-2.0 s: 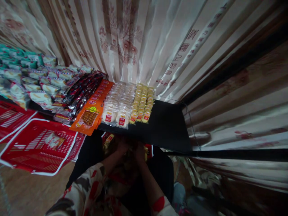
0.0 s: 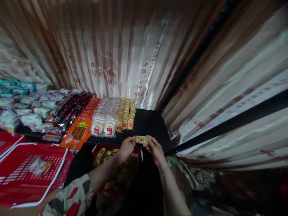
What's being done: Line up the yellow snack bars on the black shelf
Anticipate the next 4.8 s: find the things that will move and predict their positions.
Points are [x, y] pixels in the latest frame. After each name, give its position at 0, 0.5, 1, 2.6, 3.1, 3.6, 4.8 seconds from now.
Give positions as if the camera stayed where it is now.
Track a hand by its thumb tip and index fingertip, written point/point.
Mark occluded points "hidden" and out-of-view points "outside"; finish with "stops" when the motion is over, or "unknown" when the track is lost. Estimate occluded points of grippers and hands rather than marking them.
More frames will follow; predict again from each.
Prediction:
yellow snack bar: [141, 140] [145, 133] [144, 128] hidden [136, 104] stops
left hand: [134, 143]/[137, 139] [141, 132]/[140, 131] [142, 127]/[142, 124] unknown
right hand: [148, 138]/[146, 136] [149, 139]/[148, 135] [146, 131]/[148, 129] unknown

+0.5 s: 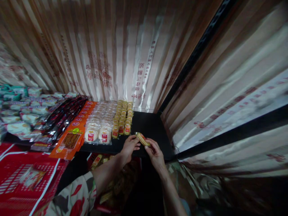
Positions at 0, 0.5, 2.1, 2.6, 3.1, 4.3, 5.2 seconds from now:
yellow snack bar: [142, 139] [142, 134] hidden [133, 107] stops
left hand: [138, 138]/[138, 137] [140, 133]/[139, 128] unknown
right hand: [146, 146]/[145, 142] [144, 136]/[146, 134] unknown

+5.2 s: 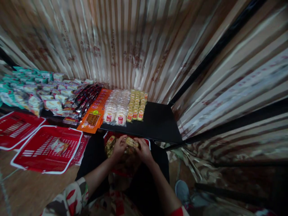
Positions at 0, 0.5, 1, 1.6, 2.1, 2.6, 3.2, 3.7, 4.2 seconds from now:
yellow snack bar: [131, 142] [139, 142] [146, 136] [153, 123] [154, 104] [150, 98] [148, 97] stops
left hand: [127, 143]/[127, 136] [132, 141]/[135, 137] [142, 136]/[139, 135] [146, 131]/[147, 131] [154, 110]/[153, 109] [155, 106]/[152, 105] [156, 117]/[155, 115] [154, 118]/[153, 117] [152, 121]/[154, 123]
right hand: [136, 146]/[134, 139] [142, 146]/[141, 141] [152, 139]/[153, 134] [153, 124]/[153, 120] [153, 106]/[153, 103] [149, 101]/[149, 98] [149, 100]/[149, 98] [147, 102]/[146, 99] [148, 103]/[147, 99]

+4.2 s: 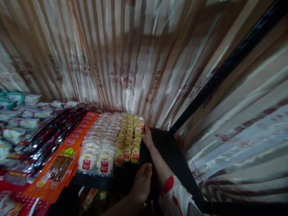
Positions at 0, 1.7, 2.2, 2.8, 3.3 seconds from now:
left hand: [150, 166]/[153, 166] [98, 211]/[103, 194] outside outside/[129, 206] [151, 201]/[148, 198]
right hand: [142, 130]/[142, 124] [104, 202]/[103, 199] outside outside outside/[158, 207]

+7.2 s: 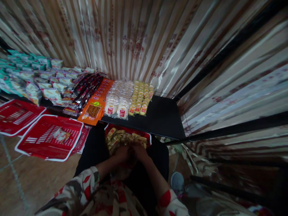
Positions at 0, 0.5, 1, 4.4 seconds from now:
yellow snack bar: hidden hidden [138, 143] [151, 98]
right hand: [134, 150]/[130, 146] [135, 151]/[130, 148] [143, 141]/[141, 141] [155, 104]/[154, 100]

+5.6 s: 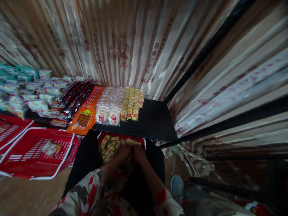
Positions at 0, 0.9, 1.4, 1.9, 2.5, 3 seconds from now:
yellow snack bar: hidden [134, 145] [139, 142] [144, 139] [146, 137] [147, 131]
right hand: [135, 150]/[133, 149] [137, 145]/[134, 141] [140, 142]/[138, 139] [146, 144]/[144, 137] [151, 141]/[149, 134] [150, 133]/[149, 129]

